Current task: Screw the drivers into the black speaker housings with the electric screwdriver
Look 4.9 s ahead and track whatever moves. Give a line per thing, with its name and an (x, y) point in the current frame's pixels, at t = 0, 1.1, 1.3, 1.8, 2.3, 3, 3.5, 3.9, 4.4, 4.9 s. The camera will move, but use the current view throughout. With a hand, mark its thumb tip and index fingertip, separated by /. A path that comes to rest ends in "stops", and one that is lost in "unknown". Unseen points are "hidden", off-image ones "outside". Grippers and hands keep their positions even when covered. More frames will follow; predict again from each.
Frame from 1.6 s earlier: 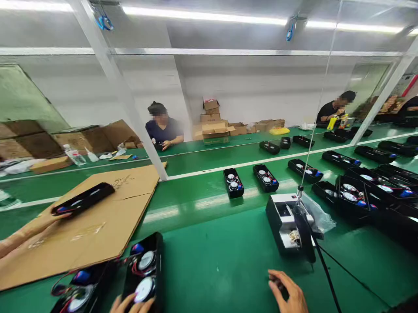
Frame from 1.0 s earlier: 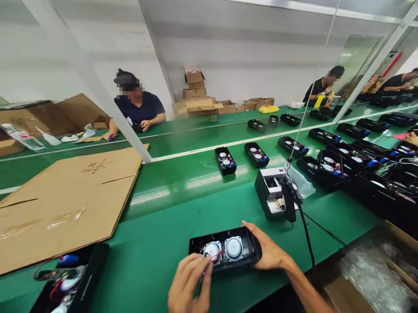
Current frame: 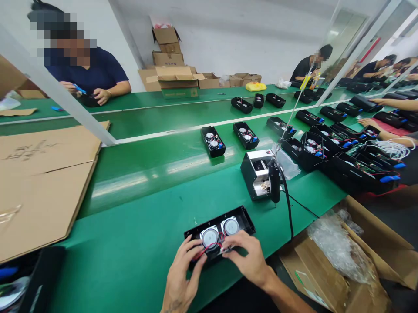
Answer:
black speaker housing with two drivers: (219, 235) (219, 236) (220, 235) (216, 222) (217, 221) (221, 231) (219, 234) (222, 219) stops
black hanging electric screwdriver: (274, 182) (274, 182) (274, 182) (274, 182) (274, 182) (274, 182) (289, 189) (292, 169) (306, 169) (287, 167)
left hand: (203, 257)/(202, 250) (209, 256)/(216, 244) (211, 256)/(217, 246) (211, 238)/(201, 237) (210, 239)/(201, 237) (213, 250)/(211, 249) (215, 250)/(215, 247) (216, 231)/(216, 233) stops
right hand: (223, 249)/(222, 244) (228, 261)/(221, 261) (229, 257)/(220, 260) (215, 239)/(207, 227) (213, 239)/(208, 226) (253, 206)/(256, 190) (279, 188)/(281, 183) (276, 167)/(283, 162) (284, 167)/(292, 160) (270, 174)/(275, 165)

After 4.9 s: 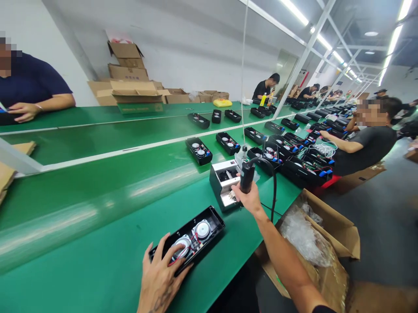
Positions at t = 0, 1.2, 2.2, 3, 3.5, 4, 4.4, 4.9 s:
black speaker housing with two drivers: (191, 240) (189, 239) (189, 239) (188, 244) (190, 242) (187, 239) (184, 246) (188, 244)
black hanging electric screwdriver: (247, 177) (263, 182) (248, 175) (206, 235) (200, 250) (210, 237) (270, 186) (277, 189)
left hand: (185, 259)/(183, 260) (184, 257)/(184, 258) (182, 257)/(185, 258) (187, 261)/(193, 253) (184, 261)/(193, 251) (182, 262)/(184, 261) (175, 268)/(176, 267) (195, 244)/(203, 242)
right hand: (232, 185)/(237, 176) (245, 180)/(251, 172) (233, 182)/(239, 175) (177, 252)/(185, 231) (168, 273)/(177, 259) (195, 238)/(202, 218) (255, 179)/(263, 176) (262, 183)/(269, 178)

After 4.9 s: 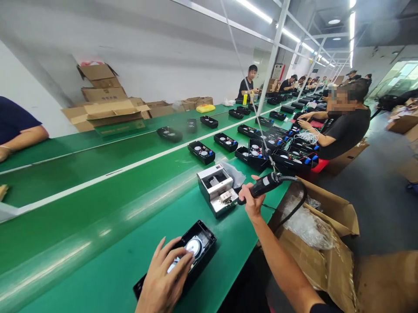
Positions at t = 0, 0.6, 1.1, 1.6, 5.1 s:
black speaker housing with two drivers: (180, 260) (176, 269) (176, 269) (175, 264) hidden
black hanging electric screwdriver: (259, 188) (258, 208) (256, 215) (251, 225) (228, 198)
left hand: (185, 259)/(193, 255) (212, 254)/(214, 252) (215, 261)/(217, 260) (204, 268)/(196, 258) outside
right hand: (244, 185)/(251, 178) (240, 210)/(245, 197) (238, 218)/(243, 204) (232, 226)/(232, 213) unknown

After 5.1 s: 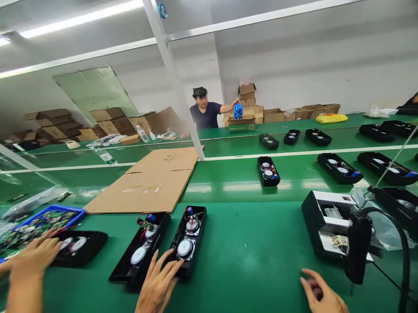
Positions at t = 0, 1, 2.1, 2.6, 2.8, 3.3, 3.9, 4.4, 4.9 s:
black speaker housing with two drivers: (188, 241) (267, 260) (265, 258) (269, 259) (269, 260) (268, 260) (267, 247) stops

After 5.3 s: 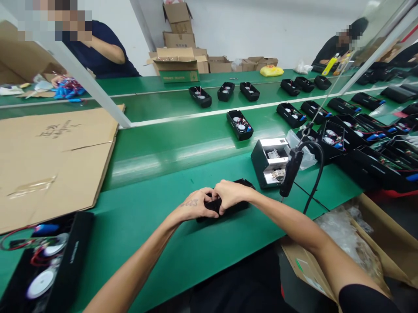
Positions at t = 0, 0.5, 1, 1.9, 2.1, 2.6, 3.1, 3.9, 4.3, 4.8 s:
black speaker housing with two drivers: (225, 200) (224, 200) (227, 201) (230, 206) (229, 202) (228, 199) (229, 201) (227, 201) (231, 210) (228, 213)
left hand: (218, 217)/(211, 213) (218, 213)/(209, 211) (220, 217)/(213, 215) (219, 224)/(221, 221) (220, 222)/(217, 216) (221, 215)/(214, 214) (221, 221)/(220, 214) (221, 211)/(214, 207) (222, 229)/(227, 221) (224, 226)/(226, 227)
right hand: (219, 216)/(217, 206) (221, 215)/(216, 203) (222, 214)/(212, 205) (226, 222)/(220, 218) (224, 216)/(218, 210) (222, 212)/(214, 205) (221, 219)/(214, 208) (220, 211)/(211, 195) (227, 223)/(218, 218) (285, 181)/(295, 171)

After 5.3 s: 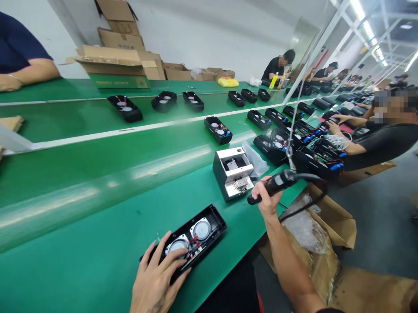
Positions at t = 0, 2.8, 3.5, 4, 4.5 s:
black speaker housing with two drivers: (188, 243) (187, 241) (200, 233) stops
black hanging electric screwdriver: (272, 187) (254, 219) (267, 192) (223, 237) hidden
left hand: (183, 263)/(185, 262) (185, 262)/(186, 262) (200, 248)/(200, 252) (195, 253)/(203, 247) (194, 251)/(201, 246)
right hand: (257, 183)/(262, 182) (237, 208)/(242, 199) (243, 194)/(249, 188) (187, 255)/(196, 237) unknown

